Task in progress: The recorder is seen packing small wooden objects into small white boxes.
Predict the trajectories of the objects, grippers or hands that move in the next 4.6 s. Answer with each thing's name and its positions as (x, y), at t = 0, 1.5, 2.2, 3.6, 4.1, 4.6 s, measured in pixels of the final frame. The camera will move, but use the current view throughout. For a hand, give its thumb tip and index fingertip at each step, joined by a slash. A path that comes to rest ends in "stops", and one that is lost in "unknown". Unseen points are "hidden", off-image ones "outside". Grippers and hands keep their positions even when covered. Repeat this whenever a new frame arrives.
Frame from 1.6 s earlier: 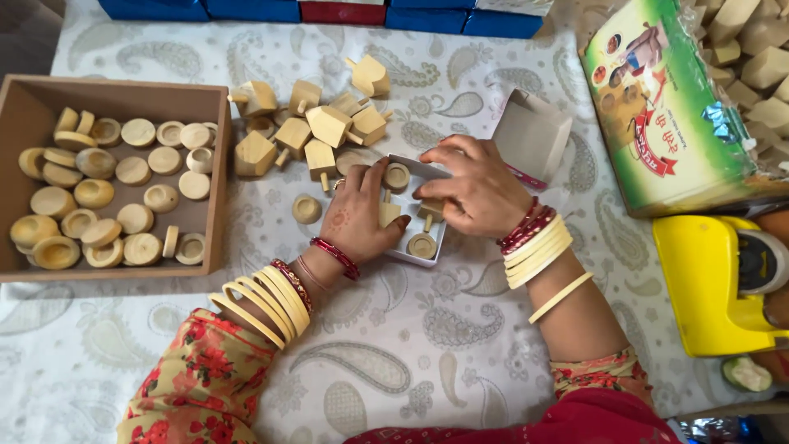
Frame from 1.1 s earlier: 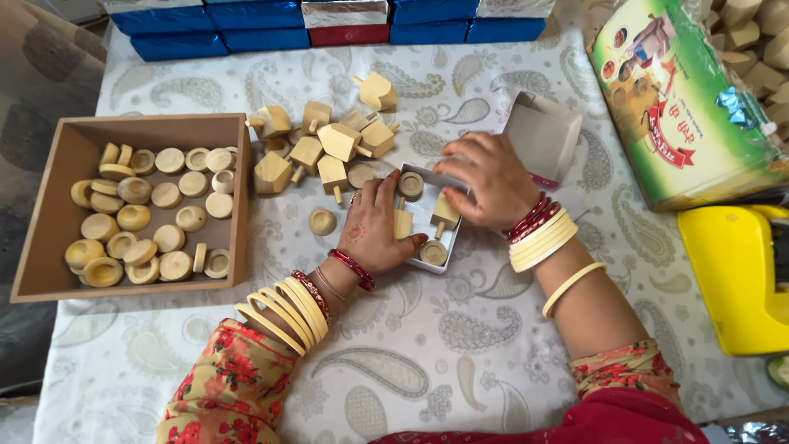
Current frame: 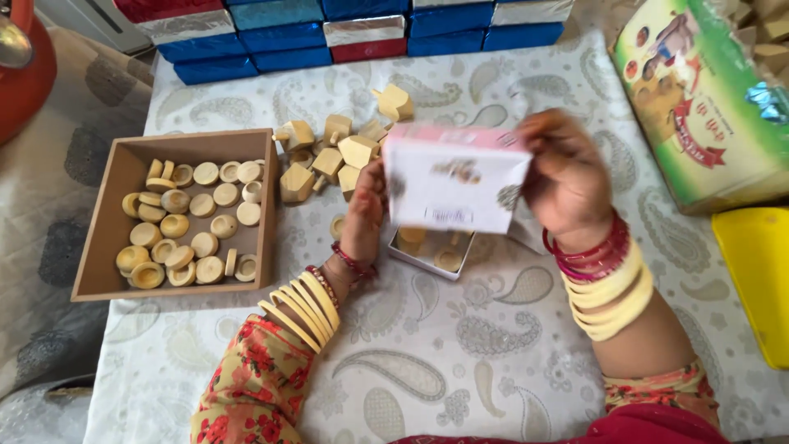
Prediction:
pink and white box lid: (454, 179) (435, 205) (433, 213) (577, 167) (597, 145) (597, 145)
small white cloth: (523, 236) (523, 236) (523, 236) (523, 236) (392, 274) (365, 375)
left hand: (367, 187)/(389, 159) (399, 238)/(411, 195) (430, 263)/(402, 208) (405, 247)/(387, 206) (345, 210)/(308, 181) (346, 209)/(321, 181)
right hand: (549, 143)/(543, 130) (437, 207)/(426, 170) (417, 231)/(402, 190) (588, 232)/(553, 191) (433, 253)/(415, 243) (389, 350)/(373, 345)

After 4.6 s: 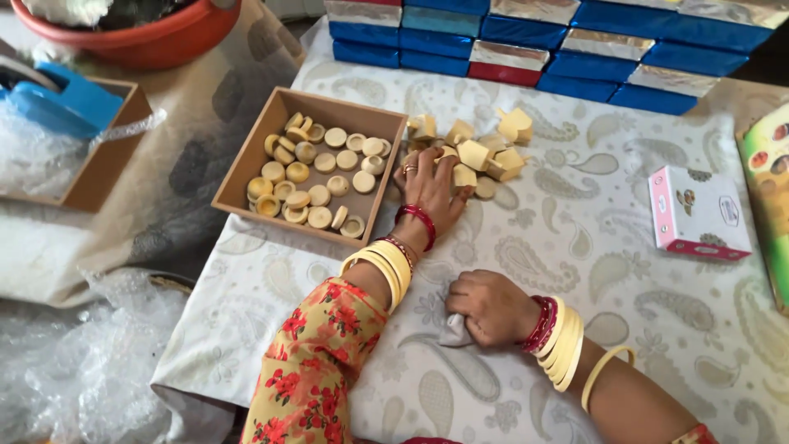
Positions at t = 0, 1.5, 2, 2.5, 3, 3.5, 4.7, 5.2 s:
small white cloth: (456, 331) (544, 302) (544, 302) (544, 302) (544, 302) (544, 302) (577, 321) (567, 256)
red and orange box lid: hidden outside outside outside (628, 272) (529, 186) (513, 203) (484, 214)
empty white box base: hidden hidden hidden hidden (567, 252) (592, 256) stops
right hand: (469, 323)/(457, 313) outside outside unknown

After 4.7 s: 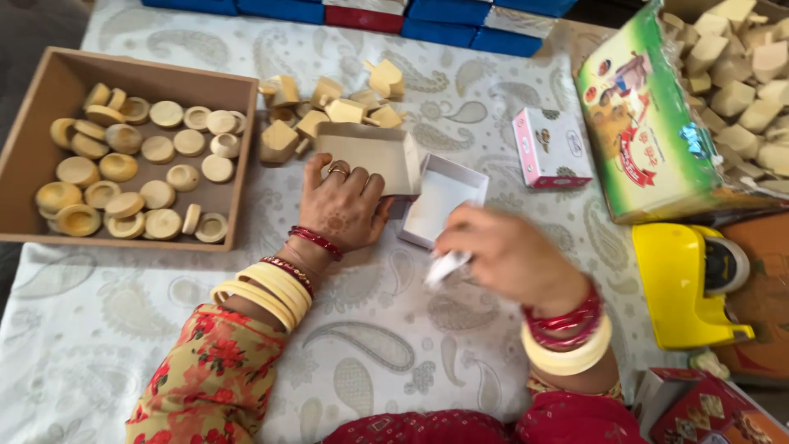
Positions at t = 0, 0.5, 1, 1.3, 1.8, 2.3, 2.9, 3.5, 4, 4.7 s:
small white cloth: (448, 266) (435, 201) (422, 182) (413, 168) (404, 158) hidden hidden hidden hidden (425, 170)
red and orange box lid: (367, 158) (344, 174) (324, 204) stops
empty white box base: (444, 201) (453, 196) (402, 195) (397, 196) (375, 178) (401, 208) (374, 215) (373, 213) (380, 215) (372, 213)
left hand: (388, 198)/(373, 190) (393, 209)/(377, 203) (354, 175)/(396, 173) (349, 178)/(392, 182) (336, 175)/(366, 160) (376, 211)/(389, 152) (358, 193)/(391, 185) (350, 196)/(377, 197) (359, 208)/(382, 158) (342, 198)/(373, 183)
right hand: (469, 254)/(442, 250) (431, 249)/(424, 224) (414, 265)/(408, 252) (405, 235)/(390, 217) (393, 228)/(386, 203) (414, 196)/(417, 171) (400, 220)/(402, 220) (395, 218)/(395, 217) (401, 222)/(399, 207) (420, 193)/(426, 191)

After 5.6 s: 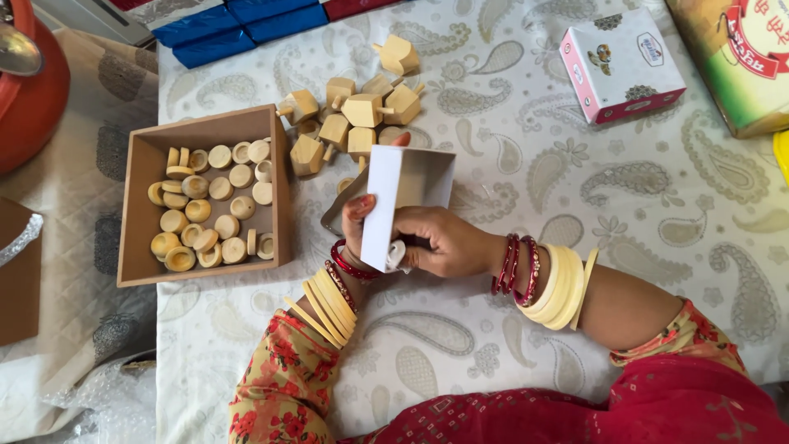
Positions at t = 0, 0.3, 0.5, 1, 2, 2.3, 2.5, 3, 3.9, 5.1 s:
small white cloth: (397, 254) hidden hidden hidden (397, 209) (414, 171) (415, 173) (418, 178) (456, 194) (442, 150)
empty white box base: (407, 206) (398, 201) (403, 205) (408, 204) (397, 199) (402, 210) (407, 206) (405, 200) (387, 183) (408, 151)
left hand: (367, 201)/(403, 135) (363, 201)/(393, 129) (368, 200)/(396, 130) (380, 202)/(403, 134) (351, 190)/(397, 131) (364, 196)/(410, 134) (366, 196)/(413, 135) (363, 193)/(403, 130) (345, 179)/(380, 137) (414, 191)/(401, 181)
right hand: (397, 257)/(382, 238) (428, 226)/(412, 221) (433, 198)/(425, 191) (443, 197)/(435, 197) (414, 220)/(409, 217) (421, 207)/(410, 197) (409, 231)/(402, 224) (430, 192)/(428, 174) (469, 180)/(444, 181) (446, 153)/(440, 137)

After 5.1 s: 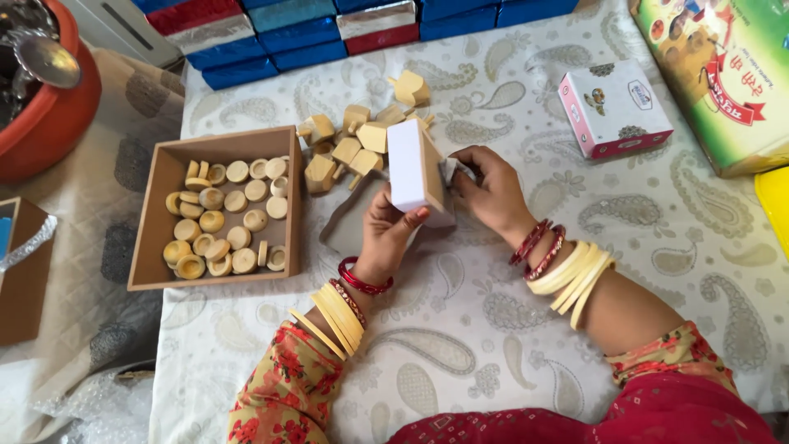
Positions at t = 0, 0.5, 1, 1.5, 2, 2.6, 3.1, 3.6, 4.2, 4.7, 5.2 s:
small white cloth: (452, 171) (460, 172) (444, 190) (458, 165) (415, 228) (424, 240) (484, 134) (438, 223) (466, 170) (447, 200) (493, 169)
empty white box base: (419, 171) (437, 183) (449, 199) (463, 210) (444, 173) (452, 183) (460, 193) (454, 210) (459, 214) (456, 219) (438, 206)
left hand: (422, 209)/(411, 199) (454, 230)/(447, 202) (463, 247)/(459, 226) (473, 265)/(471, 231) (451, 233)/(446, 202) (462, 255)/(457, 227) (460, 255)/(456, 230) (464, 255)/(450, 220) (465, 253)/(447, 227) (465, 253)/(448, 231) (436, 220)/(418, 195)
right hand: (456, 174)/(451, 160) (464, 177)/(452, 164) (471, 183)/(445, 178) (479, 168)/(456, 154) (441, 227)/(412, 223) (452, 226)/(423, 224) (496, 139)/(483, 136) (471, 217)/(441, 207) (483, 187)/(461, 177) (472, 206)/(448, 195) (492, 158)/(480, 141)

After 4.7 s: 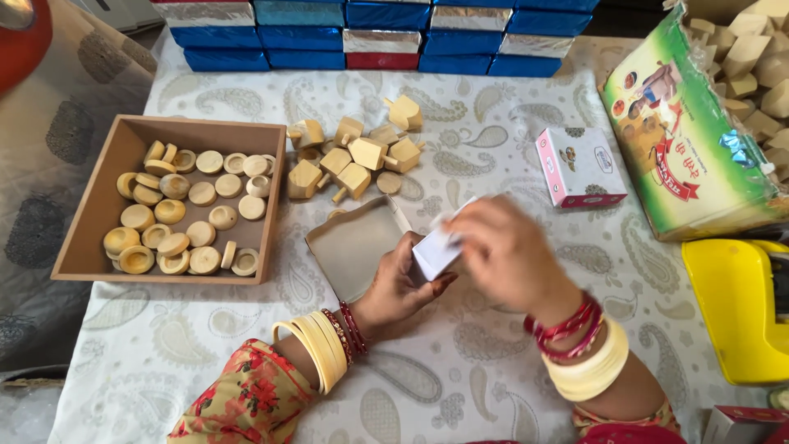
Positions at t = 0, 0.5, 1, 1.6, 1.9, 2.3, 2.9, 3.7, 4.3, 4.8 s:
small white cloth: (446, 227) (483, 205) (480, 251) (403, 240) (428, 228) (463, 202) (418, 269) (403, 297) (403, 238) hidden
empty white box base: (441, 247) (426, 232) (410, 224) (403, 200) (370, 178) (393, 193) (425, 255) (417, 265) (408, 255) (411, 257)
left hand: (447, 280)/(433, 257) (424, 246)/(407, 219) (397, 223)/(382, 202) (373, 203)/(376, 187) (313, 181)/(327, 159) (357, 188)/(355, 165) (350, 209)/(422, 190) (370, 219)/(424, 195) (360, 215)/(408, 184) (371, 227)/(416, 192)
right hand: (468, 236)/(448, 223) (484, 195)/(474, 177) (476, 234)/(462, 225) (416, 246)/(394, 241) (439, 226)/(425, 224) (441, 219)/(438, 178) (417, 278)/(401, 252) (413, 276)/(407, 274) (426, 250)/(409, 231) (410, 279)/(396, 275)

